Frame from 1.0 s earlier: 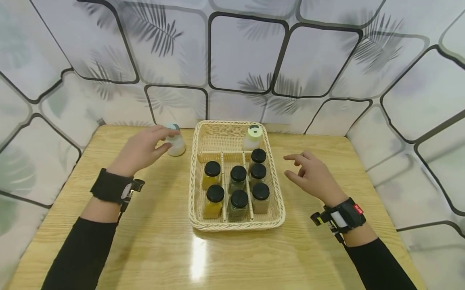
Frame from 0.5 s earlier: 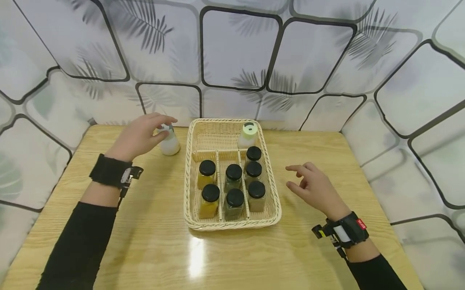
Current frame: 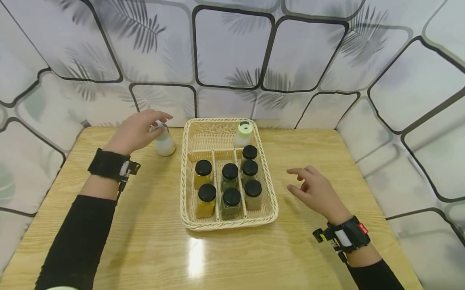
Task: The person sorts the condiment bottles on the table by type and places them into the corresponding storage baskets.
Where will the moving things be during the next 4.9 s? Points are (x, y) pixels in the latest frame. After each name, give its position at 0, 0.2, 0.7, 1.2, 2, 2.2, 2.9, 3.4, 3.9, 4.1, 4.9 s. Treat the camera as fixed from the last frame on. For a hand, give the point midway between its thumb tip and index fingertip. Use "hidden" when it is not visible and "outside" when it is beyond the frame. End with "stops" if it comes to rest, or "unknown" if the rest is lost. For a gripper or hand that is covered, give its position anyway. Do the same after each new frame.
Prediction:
white shaker bottle with light blue lid: (163, 141) (163, 141) (163, 141) (163, 141) (165, 142) (165, 142) (165, 143) (168, 145) (168, 137) (171, 135) (190, 129)
left hand: (168, 123) (167, 122) (169, 122) (173, 124) (172, 132) (173, 133) (172, 135) (174, 134) (173, 124) (176, 123) (197, 111)
right hand: (286, 179) (288, 180) (292, 185) (297, 186) (296, 187) (296, 188) (302, 188) (304, 191) (299, 194) (301, 195) (303, 196)

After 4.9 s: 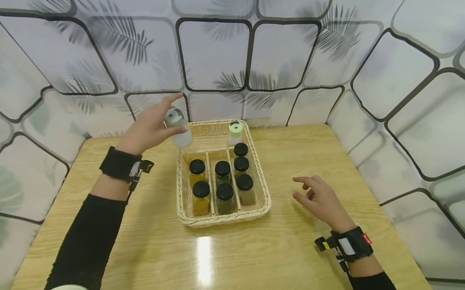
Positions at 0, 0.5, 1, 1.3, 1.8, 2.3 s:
white shaker bottle with light blue lid: (179, 129) (184, 127) (193, 130) (196, 133) (197, 135) (198, 136)
left hand: (185, 112) (191, 112) (200, 117) (203, 120) (204, 123) (205, 126)

